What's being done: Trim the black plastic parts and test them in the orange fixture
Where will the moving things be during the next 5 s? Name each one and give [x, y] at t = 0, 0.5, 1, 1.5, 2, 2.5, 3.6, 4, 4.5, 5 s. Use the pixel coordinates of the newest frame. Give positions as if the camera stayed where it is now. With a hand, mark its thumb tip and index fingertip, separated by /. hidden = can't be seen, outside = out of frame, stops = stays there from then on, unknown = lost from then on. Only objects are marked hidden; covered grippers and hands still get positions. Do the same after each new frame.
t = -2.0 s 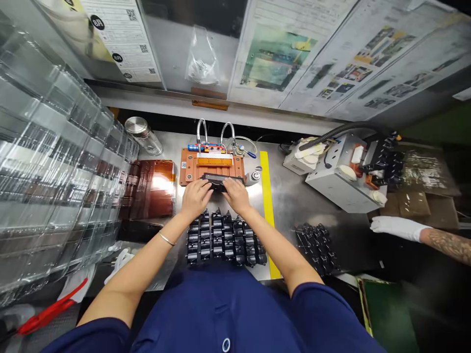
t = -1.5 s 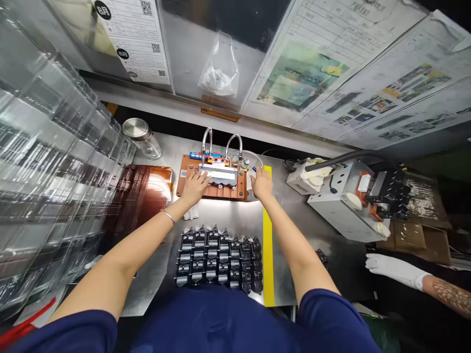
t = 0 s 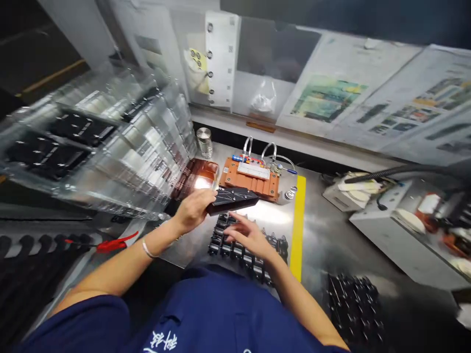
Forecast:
long black plastic part: [234, 199] [112, 97] [114, 98] [114, 98] [114, 98] [114, 98] hidden hidden hidden hidden
amber film strip: hidden hidden hidden [215, 191] [217, 199] [223, 217] [264, 189] [288, 204] [260, 207] [264, 198]
left hand: [204, 202]/[213, 196] [109, 102]/[102, 93] [198, 198]/[201, 187] [215, 218]/[219, 207] [209, 209]/[212, 203] [221, 225]/[226, 227] [208, 181]/[207, 187] [204, 173]/[202, 165] [289, 177]/[292, 179] [289, 177]/[290, 180]
right hand: [228, 230]/[224, 216] [279, 176]/[279, 172] [283, 170]/[288, 174] [218, 191]/[220, 193] [222, 205]/[224, 199] [224, 221]/[222, 225] [288, 194]/[287, 197] [291, 208]/[287, 210] [268, 208]/[265, 210] [274, 204]/[269, 205]

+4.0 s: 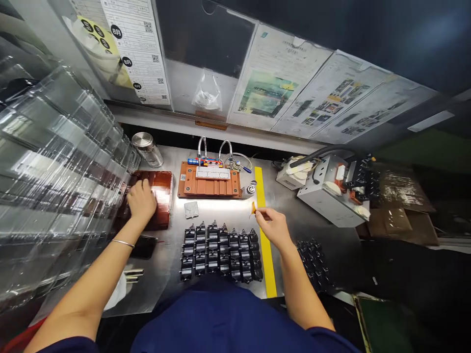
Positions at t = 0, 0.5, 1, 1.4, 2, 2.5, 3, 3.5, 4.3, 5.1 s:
amber film strip: [254, 208] [229, 215] [232, 204] [229, 202] [226, 202] [212, 187] [210, 181] [211, 180] [214, 179] [214, 177]
left hand: [156, 192]/[150, 181] [249, 174]/[252, 175] [249, 173]/[250, 175] [246, 175]/[247, 176] [248, 172]/[250, 174] [193, 177]/[198, 191] [194, 179]/[192, 183] [187, 178]/[182, 173] unknown
right hand: [257, 212]/[253, 214] [236, 216]/[233, 218] [240, 210]/[237, 213] [236, 208]/[232, 210] [234, 205]/[231, 207] [229, 185]/[228, 186] [228, 183]/[228, 183] [234, 184]/[235, 184] [233, 183]/[234, 184] [230, 182]/[230, 183]

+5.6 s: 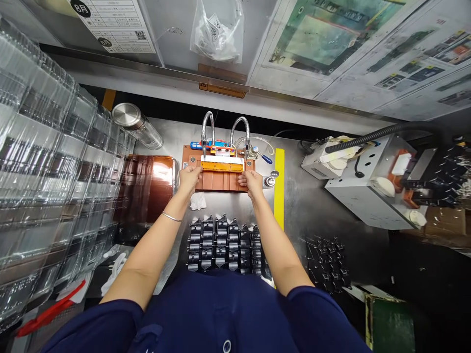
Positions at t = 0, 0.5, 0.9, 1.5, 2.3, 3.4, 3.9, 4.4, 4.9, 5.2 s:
long black plastic part: [266, 263] [266, 263] [266, 263] [266, 263] [217, 188] [223, 176] [198, 266] outside [138, 327] [182, 328]
small white wipe: [198, 201] [198, 201] [198, 201] [198, 201] [198, 201] [198, 201] [192, 202] [185, 203] [273, 181] [212, 223]
left hand: [202, 168]/[199, 171] [202, 167]/[199, 171] [202, 167]/[199, 171] [190, 174]/[192, 180] [213, 193]/[216, 187] [208, 174]/[199, 166] [181, 247]/[182, 238] [79, 309]/[97, 286] [139, 266]/[147, 256] [165, 268]/[169, 247]
right hand: [243, 173]/[243, 174] [243, 172]/[243, 173] [242, 172]/[244, 174] [267, 218]/[273, 215] [220, 193]/[216, 185] [238, 182]/[243, 168] [205, 252]/[198, 231] [189, 215]/[192, 200] [269, 192]/[274, 181] [216, 247]/[213, 231]

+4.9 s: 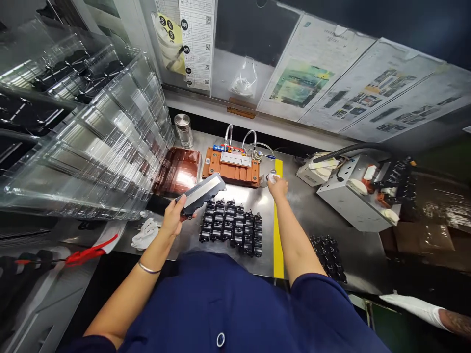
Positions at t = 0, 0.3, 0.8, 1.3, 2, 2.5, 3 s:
long black plastic part: [202, 194] [227, 187] [228, 195] [221, 205] [229, 205] [6, 63] outside
small white wipe: [273, 177] [227, 193] [235, 184] hidden hidden [220, 191] [220, 191]
left hand: [187, 195]/[186, 199] [206, 191]/[202, 194] [208, 199]/[200, 198] [201, 218]/[188, 213] [209, 221]/[194, 212] [33, 108]/outside outside
right hand: [270, 182]/[274, 176] [232, 201]/[231, 191] [235, 196]/[235, 187] [266, 159]/[265, 160] unknown

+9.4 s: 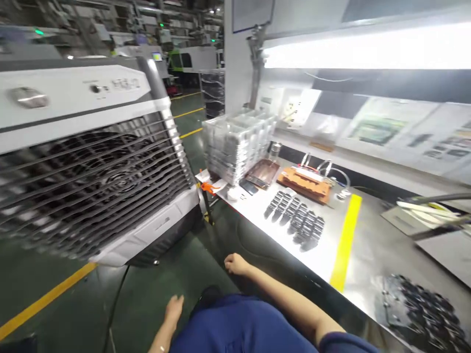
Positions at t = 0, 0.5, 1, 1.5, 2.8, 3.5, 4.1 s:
empty clear plastic tray: [239, 126] [239, 126] [239, 133] [242, 131] [229, 37] [233, 121] [235, 119]
right hand: [229, 265]/[225, 270] [235, 150]/[234, 144] [234, 139]/[238, 139] [235, 127]/[239, 129] [232, 60]/[232, 70] [252, 138]/[253, 134] [268, 184]/[270, 176]

